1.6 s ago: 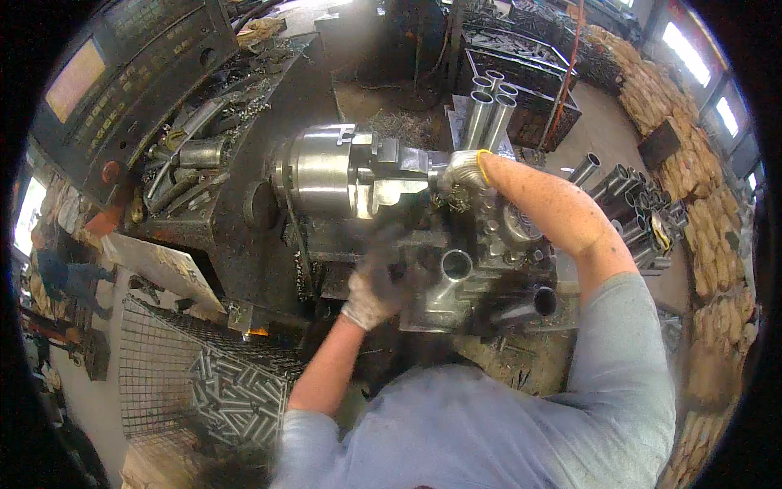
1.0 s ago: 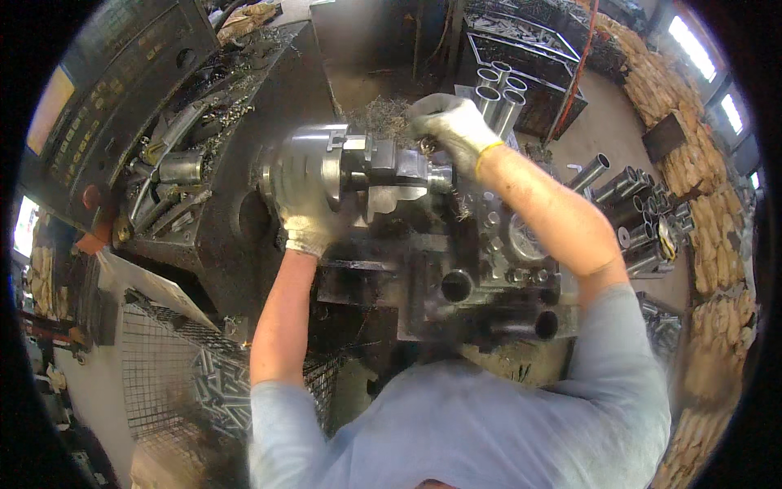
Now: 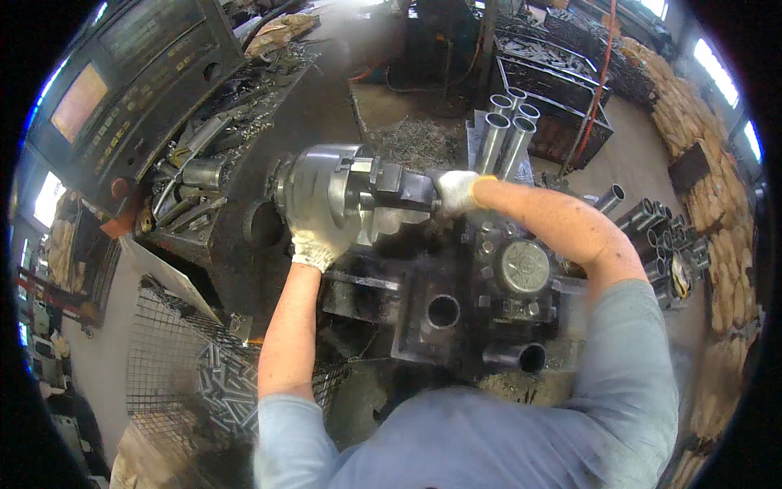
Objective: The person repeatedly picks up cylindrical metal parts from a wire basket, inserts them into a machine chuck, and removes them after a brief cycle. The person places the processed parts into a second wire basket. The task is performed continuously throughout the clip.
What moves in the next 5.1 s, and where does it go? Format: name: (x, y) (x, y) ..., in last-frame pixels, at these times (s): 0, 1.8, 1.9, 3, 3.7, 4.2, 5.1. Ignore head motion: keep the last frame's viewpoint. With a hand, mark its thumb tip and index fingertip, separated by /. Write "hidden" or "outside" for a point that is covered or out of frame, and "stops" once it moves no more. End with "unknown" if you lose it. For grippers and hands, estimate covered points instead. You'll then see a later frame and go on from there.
steel tube: (437, 196) (520, 356) (512, 355) (506, 359) (506, 359) (506, 359) (492, 356)
steel tube: (514, 357) (430, 360) (420, 358) (443, 179) (443, 199) stops
left hand: (349, 209)/(329, 167) (458, 371)/(435, 333) (437, 369)/(417, 333) (328, 316)/(333, 302) (235, 343)/(247, 345) (180, 262)/(159, 248) (372, 445)/(362, 435)
right hand: (447, 215)/(443, 197) (494, 362)/(506, 342) (492, 363)/(504, 345) (485, 197)/(474, 154) (456, 223)/(461, 209) (589, 283)/(594, 266) (483, 357)/(487, 363)

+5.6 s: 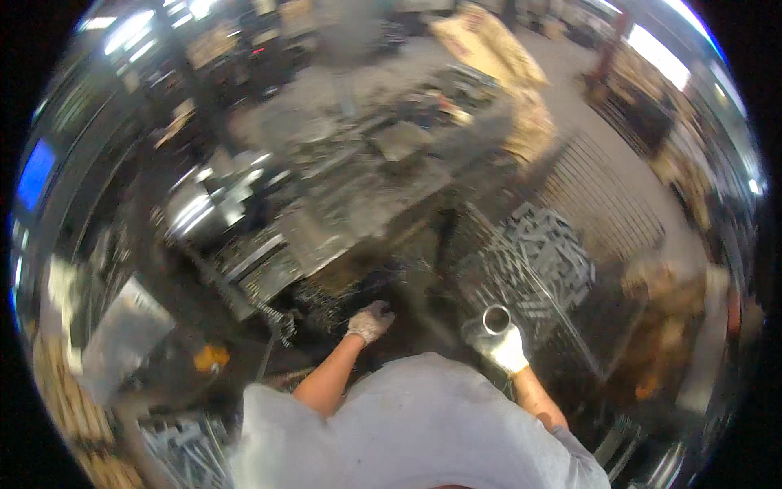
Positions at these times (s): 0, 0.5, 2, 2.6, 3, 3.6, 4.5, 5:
steel tube: (491, 328) (366, 195) (369, 181) (369, 181) (369, 181) (373, 180) (244, 181) (282, 153)
steel tube: hidden (265, 161) (270, 171) (281, 108) (349, 246) hidden hidden hidden
split metal sleeve: hidden hidden hidden (273, 120) (331, 249) (313, 269) (229, 184) hidden
left hand: (393, 318)/(386, 312) (222, 388)/(221, 393) (203, 190)/(178, 171) (232, 179)/(204, 166) (319, 238)/(323, 234) (288, 256)/(311, 249) (225, 225)/(224, 205) (259, 368)/(262, 364)
right hand: (473, 336)/(477, 329) (366, 223)/(372, 207) (288, 170)/(293, 167) (314, 116)/(310, 94) (348, 271)/(345, 249) (415, 202)/(418, 187) (268, 203)/(258, 173) (307, 155)/(300, 148)

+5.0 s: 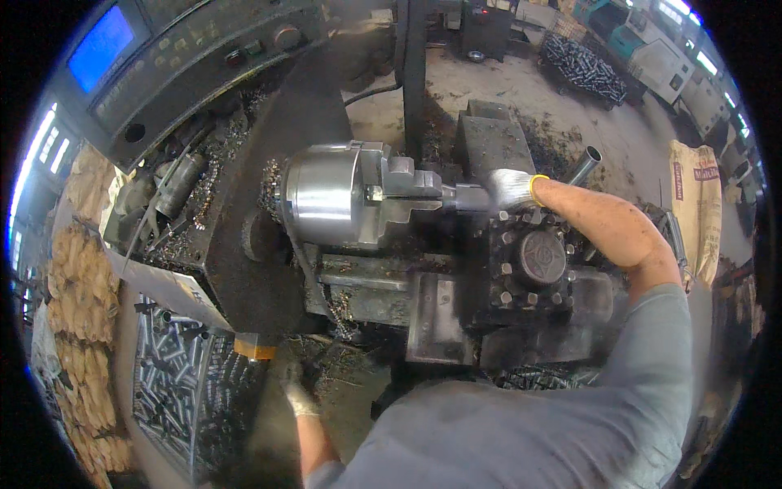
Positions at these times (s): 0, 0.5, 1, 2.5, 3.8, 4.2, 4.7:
steel tube: (464, 197) (451, 193) (435, 211) hidden hidden hidden hidden
left hand: (294, 361)/(299, 355) (248, 359)/(259, 357) (245, 336)/(221, 327) outside outside outside unknown
right hand: (489, 220)/(485, 198) (467, 216)/(469, 198) (516, 310)/(512, 280) (328, 417)/(330, 409) outside unknown

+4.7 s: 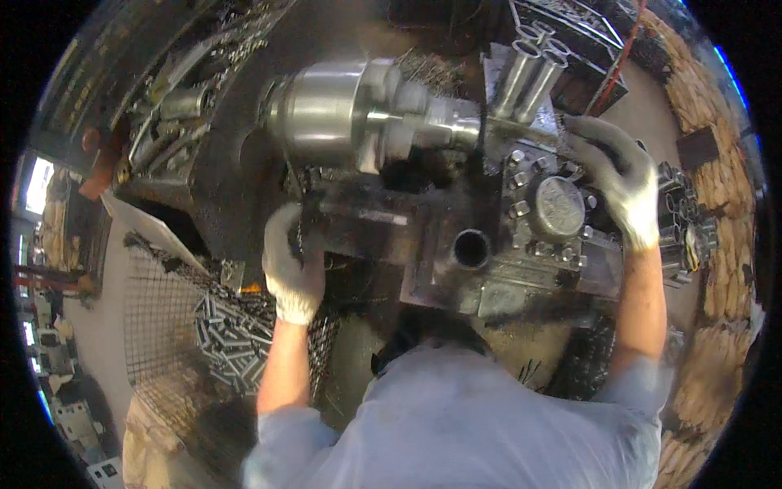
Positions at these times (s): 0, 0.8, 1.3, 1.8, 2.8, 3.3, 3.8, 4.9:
steel tube: (468, 253) (468, 253) (468, 253) (468, 253) (384, 279) (475, 126) (457, 128) (471, 127)
steel tube: (463, 126) (461, 129) (448, 276) (434, 325) (529, 309) stops
split metal sleeve: hidden hidden (429, 243) (392, 312) (417, 265) (447, 120) hidden hidden
left hand: (308, 232)/(293, 209) (374, 75)/(354, 52) (417, 290)/(414, 244) (372, 280)/(404, 279) (345, 244)/(391, 237) (463, 206)/(460, 188) (248, 300)/(264, 298) (145, 98)/(121, 77)
right hand: (586, 150)/(581, 124) (480, 158)/(488, 142) (458, 320)/(477, 275) (437, 353)/(437, 332) (414, 292)/(427, 271) (523, 174)/(513, 110) (471, 156)/(471, 129) (604, 328)/(610, 313)

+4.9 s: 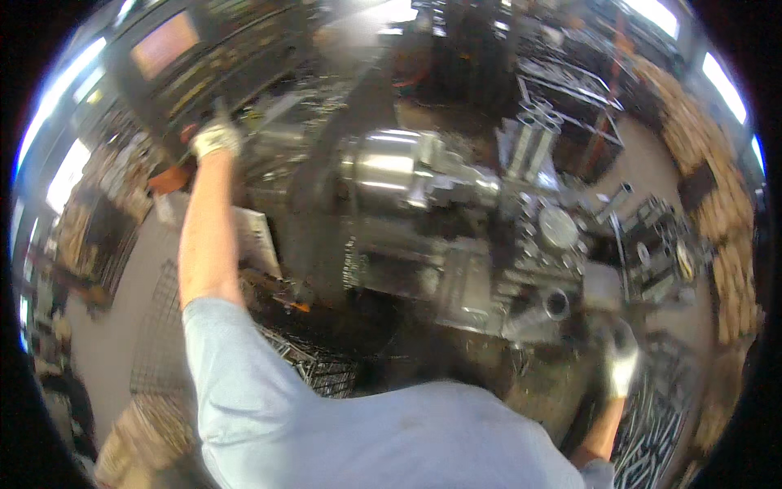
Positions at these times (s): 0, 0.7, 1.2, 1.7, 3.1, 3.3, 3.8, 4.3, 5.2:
steel tube: (539, 314) (527, 324) outside outside outside outside outside outside outside
left hand: (237, 123)/(217, 97) (412, 432)/(401, 424) outside outside outside unknown
right hand: (609, 334)/(613, 321) (510, 330)/(515, 325) outside outside outside outside unknown

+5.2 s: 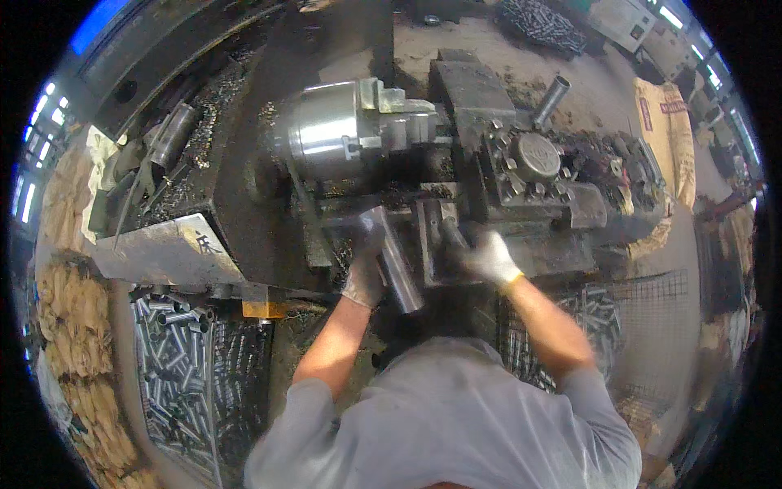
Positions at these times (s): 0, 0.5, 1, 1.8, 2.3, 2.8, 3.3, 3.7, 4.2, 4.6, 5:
steel tube: (393, 262) (457, 92) (438, 125) (445, 123) (445, 123) hidden hidden hidden hidden hidden hidden
steel tube: hidden hidden hidden hidden hidden hidden hidden hidden hidden (220, 270) (194, 369)
split metal sleeve: (452, 236) (429, 87) hidden hidden hidden hidden hidden hidden hidden hidden hidden
left hand: (378, 224)/(398, 223) (369, 144)/(347, 90) (354, 253)/(353, 245) (256, 327)/(258, 327) (256, 44)/(218, 12) (368, 402)/(359, 400) outside outside (315, 472)/(320, 468) (253, 428)/(256, 426) (190, 369)/(201, 366)
right hand: (450, 246)/(457, 230) (484, 123)/(475, 84) (456, 145)/(448, 129) (549, 127)/(543, 108) (526, 267)/(520, 246) (418, 341)/(406, 335) (360, 441)/(356, 436) (350, 443)/(346, 437) (223, 359)/(222, 345) (225, 286)/(230, 271) (213, 333)/(216, 321)

